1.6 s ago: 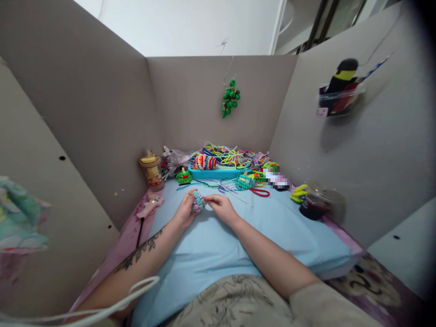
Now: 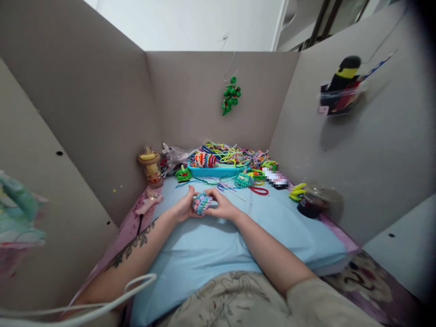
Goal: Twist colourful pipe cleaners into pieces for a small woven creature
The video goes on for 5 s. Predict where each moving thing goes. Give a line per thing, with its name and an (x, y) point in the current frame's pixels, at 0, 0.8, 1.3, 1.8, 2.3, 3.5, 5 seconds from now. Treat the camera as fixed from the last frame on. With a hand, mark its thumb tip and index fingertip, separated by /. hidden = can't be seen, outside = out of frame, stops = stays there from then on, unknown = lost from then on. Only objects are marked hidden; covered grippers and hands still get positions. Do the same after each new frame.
blue and pink woven pipe cleaner creature: (200, 203) (210, 198) (204, 194) (204, 194) (204, 195) (201, 196) (196, 197)
left hand: (193, 186)/(205, 195) (205, 204)/(206, 190) (201, 200)/(201, 186) (201, 201)/(200, 186) (204, 205)/(202, 185) (199, 202)/(199, 189) (196, 199)/(195, 193)
right hand: (204, 213)/(205, 198) (207, 207)/(211, 190) (210, 204)/(207, 187) (210, 202)/(206, 185) (209, 200)/(206, 186) (206, 206)/(205, 185) (203, 205)/(200, 204)

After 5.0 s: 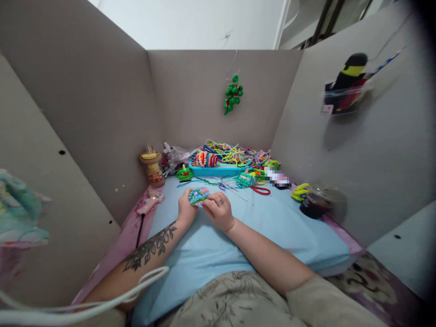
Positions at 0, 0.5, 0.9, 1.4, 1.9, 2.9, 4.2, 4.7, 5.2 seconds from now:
blue and pink woven pipe cleaner creature: (198, 196) (200, 195) (199, 196) (199, 196) (199, 197) (198, 195) (198, 194) (208, 197) (210, 198)
left hand: (198, 199)/(197, 193) (196, 199)/(197, 193) (197, 199)/(197, 193) (198, 200)/(198, 193) (201, 199)/(199, 190) (197, 199)/(191, 184) (196, 199)/(189, 184) (206, 206)/(204, 187) (210, 210)/(207, 187)
right hand: (205, 205)/(202, 204) (206, 205)/(202, 203) (203, 206)/(201, 206) (203, 206)/(202, 204) (206, 202)/(205, 190) (207, 203)/(207, 199) (207, 200)/(208, 193) (214, 201)/(214, 187) (213, 203)/(215, 187)

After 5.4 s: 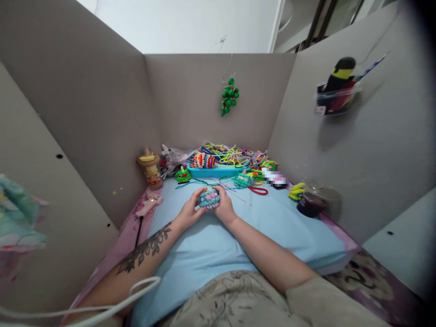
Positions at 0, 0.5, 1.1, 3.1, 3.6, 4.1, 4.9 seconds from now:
left hand: (207, 209)/(205, 189) (208, 209)/(201, 186) (193, 202)/(195, 186) (185, 193)/(188, 187) (189, 182)/(192, 181) (194, 180)/(198, 179) (190, 183)/(194, 184)

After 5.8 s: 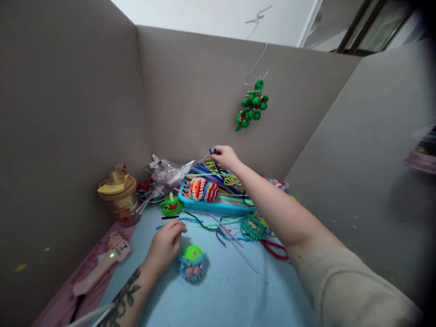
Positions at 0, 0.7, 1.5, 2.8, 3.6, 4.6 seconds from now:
dark blue pipe cleaner: hidden hidden hidden hidden (220, 174) outside
left hand: (178, 233)/(187, 233) (205, 178)/(202, 165) (215, 175)/(217, 173) (209, 165)/(208, 166) unknown
right hand: (211, 157)/(210, 157) (213, 174)/(212, 174) (219, 184)/(215, 185) (222, 181)/(220, 185) (223, 185)/(221, 186) (237, 269)/(239, 255)

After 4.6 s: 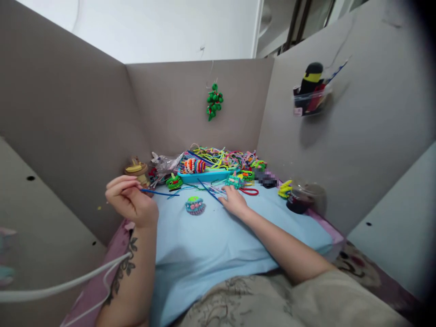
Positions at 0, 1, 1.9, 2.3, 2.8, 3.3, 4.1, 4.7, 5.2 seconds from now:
dark blue pipe cleaner: (155, 193) (178, 183) (188, 173) (150, 185) (143, 183) (160, 192) (173, 182) (176, 181) (204, 172)
dark blue pipe cleaner: (211, 192) (205, 199) (205, 199) (205, 199) (199, 197) (211, 201) (215, 210) stops
left hand: (126, 187)/(135, 185) (153, 178)/(158, 172) (195, 203)/(192, 191) (174, 192)/(176, 192) (175, 195)/(177, 197) (186, 198)/(187, 201) (190, 199)/(190, 197) (193, 203)/(194, 195) (198, 208)/(200, 199)
right hand: (219, 198)/(220, 193) (219, 195)/(213, 196) (209, 201)/(210, 195) (185, 229)/(186, 226) (206, 201)/(205, 204) (219, 195)/(216, 196) (192, 215)/(191, 212) (196, 215)/(194, 217) (200, 207)/(200, 210)

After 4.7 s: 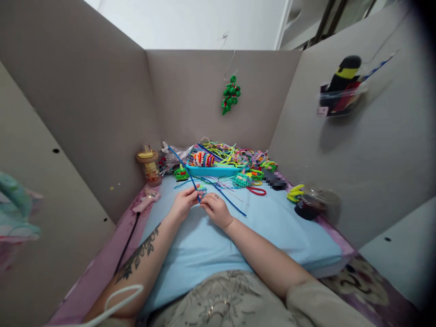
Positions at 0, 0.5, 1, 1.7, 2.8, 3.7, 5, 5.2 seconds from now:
dark blue pipe cleaner: (185, 170) (214, 164) (243, 190) (195, 162) (241, 186) (234, 180) (239, 191) (237, 184)
left hand: (201, 192)/(201, 186) (205, 199)/(207, 190) (206, 203)/(211, 193) (202, 197)/(202, 189) (200, 204)/(210, 192) (206, 201)/(208, 194) (206, 199)/(207, 195) (207, 201)/(209, 198)
right hand: (202, 205)/(200, 206) (206, 198)/(206, 200) (207, 196)/(206, 198) (204, 199)/(204, 196) (205, 199)/(205, 201) (208, 193)/(211, 197) stops

